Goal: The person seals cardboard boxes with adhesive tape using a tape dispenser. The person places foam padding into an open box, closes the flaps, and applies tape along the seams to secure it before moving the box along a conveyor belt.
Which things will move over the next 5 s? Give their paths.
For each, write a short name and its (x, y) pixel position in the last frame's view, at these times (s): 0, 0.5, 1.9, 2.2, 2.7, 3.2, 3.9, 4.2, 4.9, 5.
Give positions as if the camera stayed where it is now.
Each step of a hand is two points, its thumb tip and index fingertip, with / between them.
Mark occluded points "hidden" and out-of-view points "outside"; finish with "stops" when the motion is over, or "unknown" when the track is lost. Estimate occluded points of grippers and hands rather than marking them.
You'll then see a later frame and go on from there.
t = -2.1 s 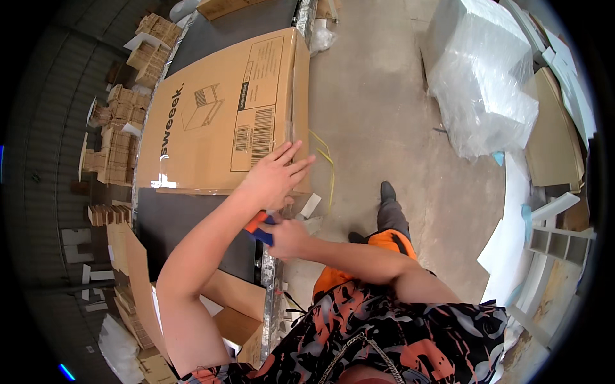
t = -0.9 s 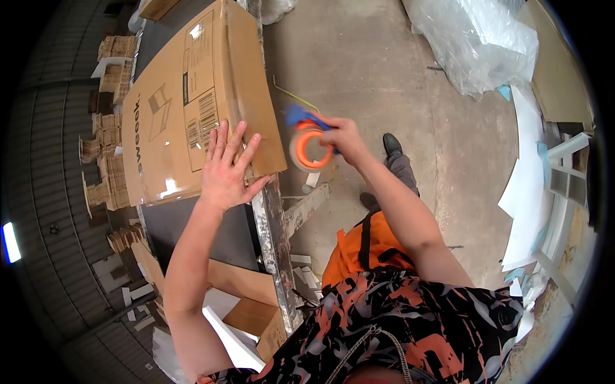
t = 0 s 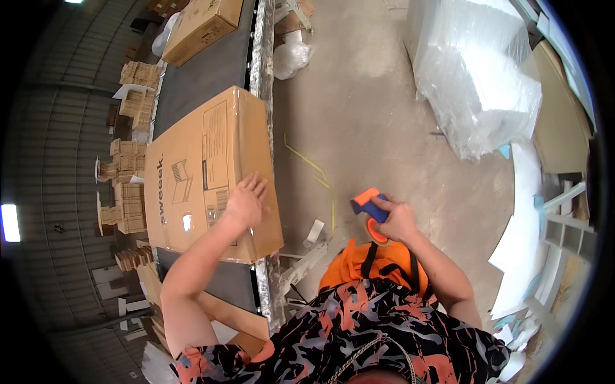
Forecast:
blue and orange tape dispenser: (372, 212) (369, 140) (296, 100) (299, 105) (313, 112) (264, 68) (171, 110) (175, 125) (185, 132) (185, 132)
sweeek cardboard box: (209, 178) (202, 175) (193, 127) (192, 120) (181, 129) (181, 142) (179, 133) (177, 128) (193, 123) (194, 122)
left hand: (269, 209)/(267, 186) (262, 100)/(252, 101) (257, 87)/(243, 92) (255, 86)/(239, 83) (247, 68)/(234, 68) (240, 222)/(242, 234) (203, 98)/(190, 100) (161, 176)/(160, 182) (153, 168)/(160, 177) (153, 171)/(160, 180)
right hand: (376, 224)/(373, 199) (372, 144)/(368, 117) (284, 75)/(269, 88) (289, 78)/(272, 95) (304, 86)/(281, 91) (258, 59)/(249, 66) (167, 100)/(166, 104) (166, 118)/(168, 120) (198, 104)/(192, 95) (200, 99)/(194, 89)

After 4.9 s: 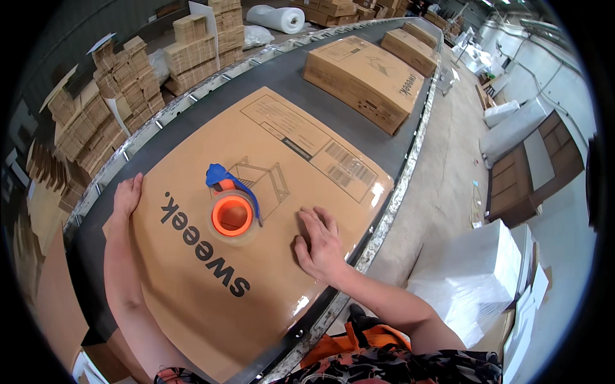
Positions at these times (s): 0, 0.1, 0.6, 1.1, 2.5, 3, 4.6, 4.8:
blue and orange tape dispenser: (231, 202) (231, 202) (231, 202) (231, 202) (231, 202) (231, 202) (407, 260) (384, 258)
sweeek cardboard box: (255, 221) (257, 219) (266, 262) (270, 277) (327, 259) (340, 261) (322, 262) (328, 260)
left hand: (140, 174)/(137, 186) (138, 178)/(135, 190) (153, 310)/(156, 316) (228, 376)/(227, 376) (340, 315)/(330, 290) (340, 314)/(343, 285) (361, 277)/(363, 241) (361, 277)/(365, 239)
right hand: (302, 238)/(305, 214) (309, 232)/(314, 207) (322, 198)/(338, 178) (362, 292)/(348, 265) (397, 232)/(377, 242) (381, 256)/(376, 238) (421, 262)/(413, 251) (393, 264)/(388, 254)

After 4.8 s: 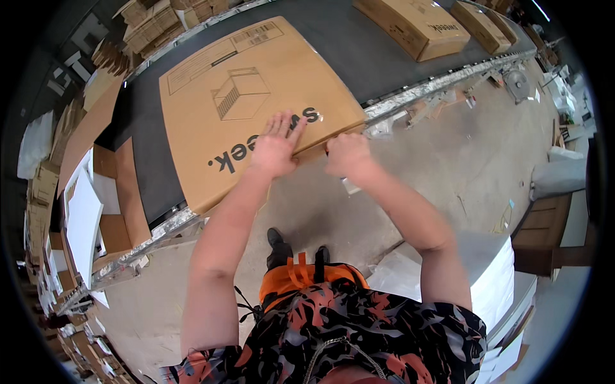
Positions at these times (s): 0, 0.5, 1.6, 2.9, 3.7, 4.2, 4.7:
blue and orange tape dispenser: (344, 173) (328, 223) (249, 180) (303, 201) (254, 208) (206, 211) (248, 224)
sweeek cardboard box: (255, 110) hidden (253, 103) (268, 106) (268, 110) (279, 99) (272, 107)
right hand: (334, 164)/(336, 156) (332, 228)/(339, 208) (228, 185)/(236, 165) (321, 197)/(327, 177) (272, 212)/(285, 190) (198, 226)/(218, 207) (246, 235)/(257, 219)

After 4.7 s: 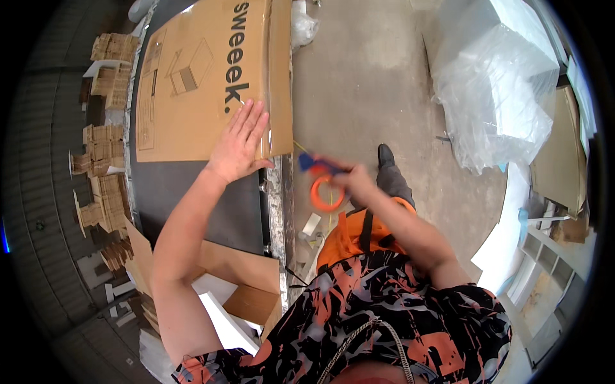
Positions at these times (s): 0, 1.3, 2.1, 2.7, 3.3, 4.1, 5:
blue and orange tape dispenser: (325, 181) (267, 180) (371, 96) (348, 42) (339, 27) (338, 25) (352, 14)
sweeek cardboard box: (213, 82) hidden (210, 72) (215, 76) (216, 27) (214, 24) (219, 65)
right hand: (331, 182)/(322, 162) (275, 181)/(274, 161) (384, 84)/(383, 68) (351, 11)/(342, 4) outside outside outside

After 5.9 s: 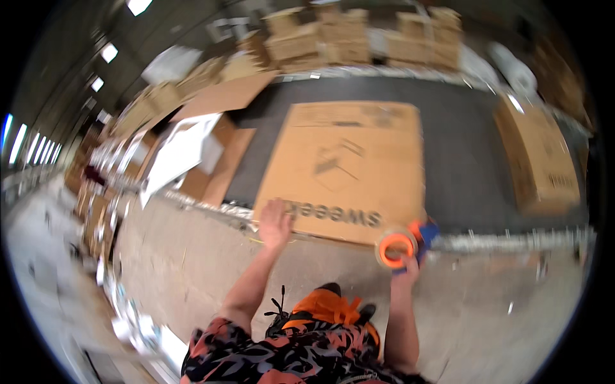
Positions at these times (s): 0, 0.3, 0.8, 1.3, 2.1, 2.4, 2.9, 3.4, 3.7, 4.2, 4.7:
blue and orange tape dispenser: (404, 245) (433, 236) (433, 204) (287, 178) (240, 179) (247, 174) stops
sweeek cardboard box: (344, 171) (350, 178) (363, 146) (389, 157) stops
white foam sheet: (178, 158) (178, 158) (178, 158) (178, 158) (172, 161) (195, 161) (202, 159) stops
left hand: (288, 217)/(281, 203) (305, 222)/(296, 208) (317, 196)/(319, 180) (171, 227)/(173, 230) (144, 172)/(146, 166) (168, 182)/(164, 174) (154, 173)/(147, 165) (189, 249)/(189, 233) (237, 314)/(250, 304) (291, 373)/(294, 373) outside
right hand: (403, 258)/(419, 235) (428, 248)/(434, 233) (410, 215)/(427, 201) (269, 181)/(274, 168) (207, 155)/(220, 145) (195, 187)/(208, 171) (196, 214)/(204, 210) (246, 334)/(257, 338) (263, 376)/(266, 380) (241, 361)/(246, 363) outside

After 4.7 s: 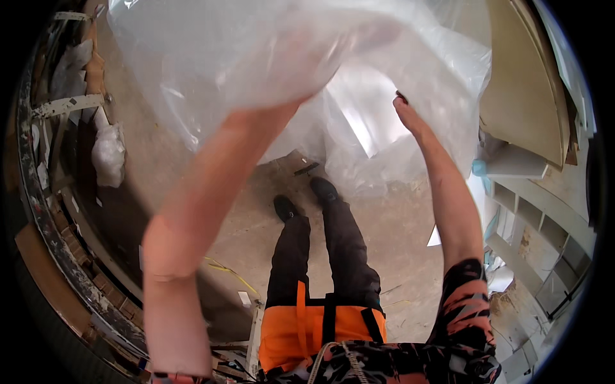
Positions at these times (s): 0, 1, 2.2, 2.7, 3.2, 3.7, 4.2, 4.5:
stack of white foam sheets: (377, 110) (345, 137) (528, 216) outside outside outside outside outside
clear plastic wrap: (307, 67) (296, 90) (224, 128) (224, 128) hidden hidden hidden hidden
left hand: (350, 48)/(354, 34) (358, 76)/(358, 46) (223, 295)/(241, 173) outside outside/(338, 380) outside outside outside
right hand: (388, 107)/(392, 99) (326, 163)/(353, 136) (489, 361)/(530, 300) outside outside outside outside outside

